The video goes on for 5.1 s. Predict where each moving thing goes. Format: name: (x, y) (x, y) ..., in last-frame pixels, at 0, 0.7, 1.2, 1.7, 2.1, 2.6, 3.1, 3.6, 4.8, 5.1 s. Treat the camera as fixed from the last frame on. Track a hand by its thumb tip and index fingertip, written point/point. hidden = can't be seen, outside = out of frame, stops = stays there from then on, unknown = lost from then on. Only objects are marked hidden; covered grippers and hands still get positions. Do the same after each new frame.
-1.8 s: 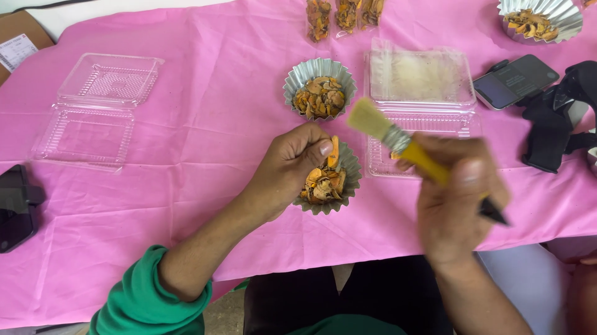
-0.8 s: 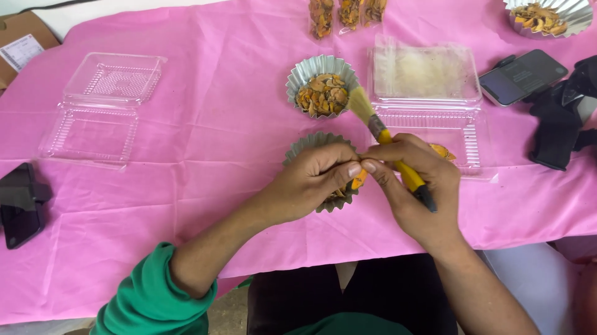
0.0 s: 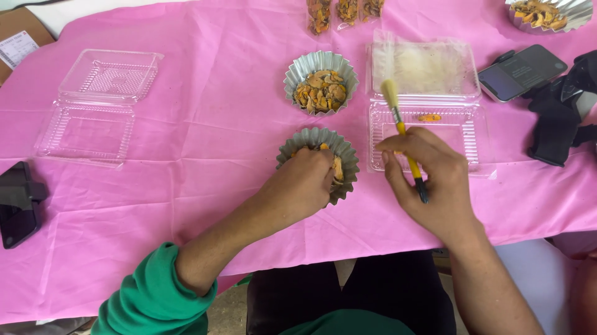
yellow-handled paintbrush: (405, 140) (402, 174) (414, 149) (382, 147) (403, 208) (421, 197) (438, 126) (367, 131) (379, 130) (401, 132)
small dried turmeric slice: (325, 148) (333, 147) (341, 146) (351, 160) (341, 144) (343, 148) (389, 140) (440, 132) stops
left hand: (322, 173)/(317, 188) (328, 138)/(321, 153) (334, 144)/(332, 158) (343, 157)/(346, 170) (334, 146)/(327, 160) (336, 149)/(329, 163) (336, 150)/(334, 154) (299, 159)/(306, 152) (339, 156)/(338, 168) (328, 143)/(320, 160)
right hand: (389, 153)/(379, 150) (401, 178)/(396, 171) (398, 162)/(385, 147) (359, 152)/(357, 156) (405, 208)/(400, 197) (419, 199)/(407, 187) (404, 140)/(403, 136) (354, 176)/(347, 167) (346, 148)/(349, 146) (392, 127)/(368, 121)

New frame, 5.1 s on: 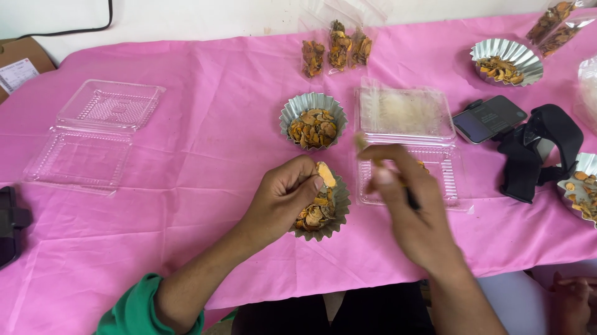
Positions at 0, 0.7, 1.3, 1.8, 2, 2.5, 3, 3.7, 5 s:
yellow-handled paintbrush: (387, 172) (391, 184) (356, 182) (413, 178) (385, 216) (379, 179) (436, 191) (451, 270) (402, 237)
long bright yellow turmeric slice: (326, 175) (323, 174) (337, 177) (327, 180) (322, 166) (345, 190) (398, 163) stops
rough dried turmeric piece: hidden hidden hidden hidden hidden hidden hidden (325, 180) (399, 189)
left hand: (321, 178)/(313, 194) (316, 181)/(300, 194) (322, 179)/(331, 185) (319, 175)/(307, 192) (317, 174)/(304, 191) (342, 190)/(338, 198) (281, 216)/(291, 218) (321, 177)/(311, 193) (303, 218)/(319, 231)
right hand: (379, 168)/(358, 161) (412, 212)/(381, 189) (340, 197)/(334, 192) (408, 186)/(414, 161) (401, 219)/(386, 212) (362, 186)/(361, 184) (425, 187)/(418, 189) (451, 270)/(437, 254) (405, 236)/(398, 227)

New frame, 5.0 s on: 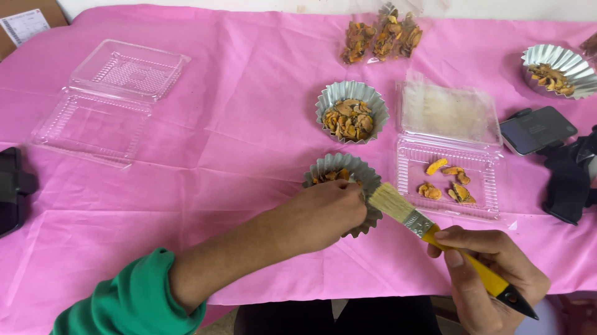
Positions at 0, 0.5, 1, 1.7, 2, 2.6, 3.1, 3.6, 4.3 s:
yellow-handled paintbrush: (450, 248) (425, 221) (402, 245) (411, 192) (406, 187) (467, 238) (500, 233) (521, 249) (509, 256)
round orange turmeric slice: hidden (352, 174) (349, 178) (358, 187) (366, 191) (363, 178) (374, 189) (451, 191) (451, 191)
left hand: (328, 216)/(345, 232) (351, 168)/(337, 184) (349, 174)/(341, 190) (356, 179)/(350, 194) (360, 178)/(350, 194) (352, 190)/(341, 196) (362, 202)/(356, 202) (380, 168)/(397, 174) (345, 202)/(354, 216)
right hand: (454, 248)/(445, 238) (427, 238)/(421, 220) (402, 254)/(391, 245) (394, 207)/(393, 191) (388, 197)/(382, 189) (454, 253)/(458, 227) (496, 236)/(496, 218) (521, 251)/(526, 241) (510, 259)/(505, 246)

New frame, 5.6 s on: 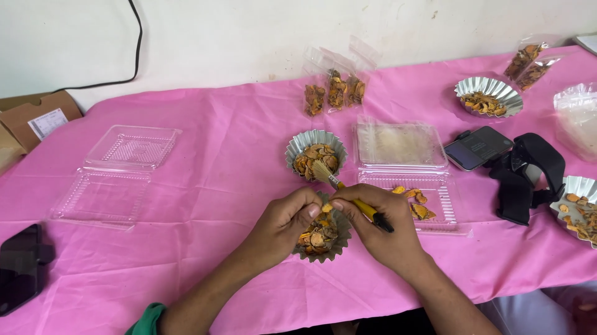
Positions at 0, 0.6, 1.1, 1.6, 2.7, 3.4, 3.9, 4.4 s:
yellow-handled paintbrush: (353, 196) (366, 195) (373, 229) (373, 228) (450, 184) (402, 240) (380, 236) (419, 239)
left hand: (317, 207)/(323, 221) (310, 217)/(304, 223) (308, 218)/(299, 222) (309, 221)/(302, 224) (301, 211)/(305, 214) (313, 221)/(308, 227) unknown
right hand: (336, 204)/(328, 203) (356, 201)/(345, 185) (367, 230)/(355, 213) (369, 227)/(355, 214) (440, 192)/(432, 193) (400, 259)/(383, 249) (375, 266)/(360, 249) (408, 262)/(402, 250)

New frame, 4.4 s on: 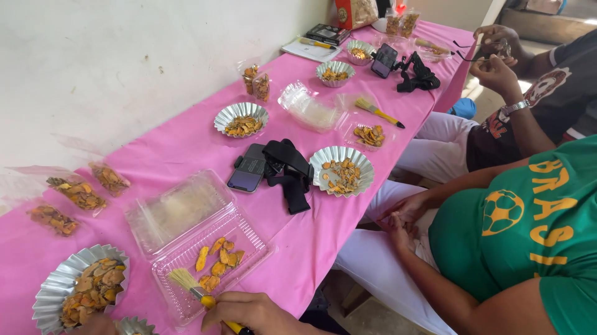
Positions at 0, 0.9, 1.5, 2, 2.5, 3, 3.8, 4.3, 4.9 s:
yellow-handled paintbrush: (215, 307) (226, 287) outside (173, 333) (139, 331) outside outside outside outside
left hand: outside/(64, 328) outside outside outside outside outside outside outside outside
right hand: outside/(207, 330) (240, 305)/(213, 305) outside outside outside outside outside/(159, 327) outside/(178, 332) outside

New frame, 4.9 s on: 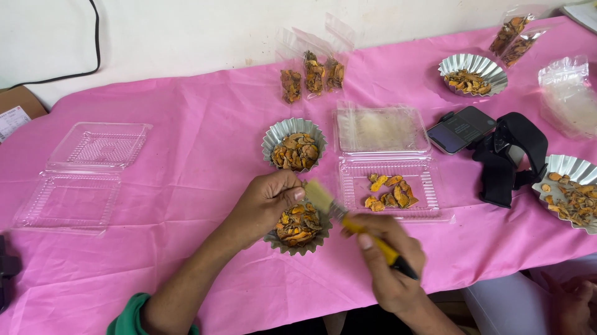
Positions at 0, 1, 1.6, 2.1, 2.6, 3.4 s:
yellow-handled paintbrush: (360, 229) (334, 190) (376, 197) (348, 250) (370, 185) (381, 188)
flat orange turmeric slice: (303, 185) (313, 201) (309, 191) (304, 186) (349, 192) hidden
left hand: (302, 190)/(292, 203) (308, 198)/(311, 204) (302, 193)/(292, 205) (296, 185)/(292, 199) (313, 210)/(313, 204) (302, 201)/(305, 206)
right hand: (362, 238)/(351, 222) (319, 211)/(312, 195) (376, 200)/(378, 177) (350, 255)/(336, 241) (350, 197)/(347, 195) (363, 202)/(357, 196)

